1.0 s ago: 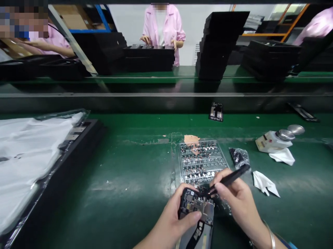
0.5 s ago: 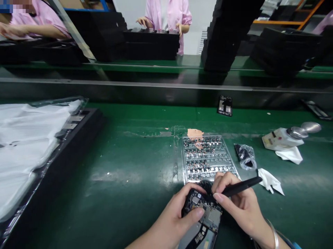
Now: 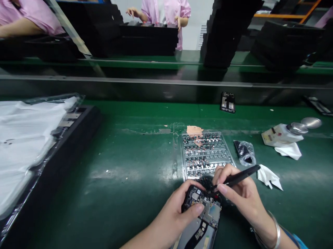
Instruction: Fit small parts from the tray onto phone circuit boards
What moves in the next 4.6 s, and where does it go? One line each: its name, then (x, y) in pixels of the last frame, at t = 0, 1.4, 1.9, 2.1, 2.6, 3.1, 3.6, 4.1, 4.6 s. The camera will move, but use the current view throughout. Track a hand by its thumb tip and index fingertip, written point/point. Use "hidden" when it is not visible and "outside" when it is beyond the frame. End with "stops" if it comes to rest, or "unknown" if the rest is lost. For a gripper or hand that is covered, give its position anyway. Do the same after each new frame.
opened phone with exposed circuit board: (200, 221) (189, 233) (189, 235) (187, 232) (193, 218) (192, 219) (191, 220) stops
black tweezers: (237, 178) (208, 202) (208, 203) (215, 200) (212, 229) (209, 229) (209, 230) (208, 229) (218, 233)
left hand: (206, 205)/(205, 194) (204, 209)/(206, 199) (203, 209)/(206, 195) (200, 206)/(204, 193) (196, 191)/(200, 203) (198, 193)/(205, 200) (196, 192)/(195, 205) (196, 194)/(198, 204) (195, 194)/(196, 207)
right hand: (221, 181)/(222, 187) (217, 199)/(204, 203) (217, 198)/(206, 203) (221, 196)/(210, 200) (213, 209)/(201, 201) (207, 208)/(198, 202) (204, 205)/(197, 201) (203, 207)/(197, 201) (213, 212)/(204, 207)

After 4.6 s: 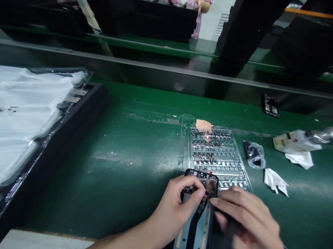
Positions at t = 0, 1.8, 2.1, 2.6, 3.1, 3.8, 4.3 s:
black tweezers: (231, 232) (313, 202) (295, 198) (294, 198) (259, 204) (252, 200) (253, 200)
left hand: (206, 188)/(205, 201) (206, 187)/(205, 200) (207, 188)/(203, 202) (205, 190)/(204, 203) (207, 191)/(206, 204) (207, 193)/(207, 207) (207, 194)/(207, 208)
right hand: (225, 209)/(215, 203) (284, 188)/(288, 189) (271, 190)/(274, 193) (271, 189)/(272, 191) (237, 200)/(240, 199) (234, 199)/(237, 198) (232, 200)/(237, 199)

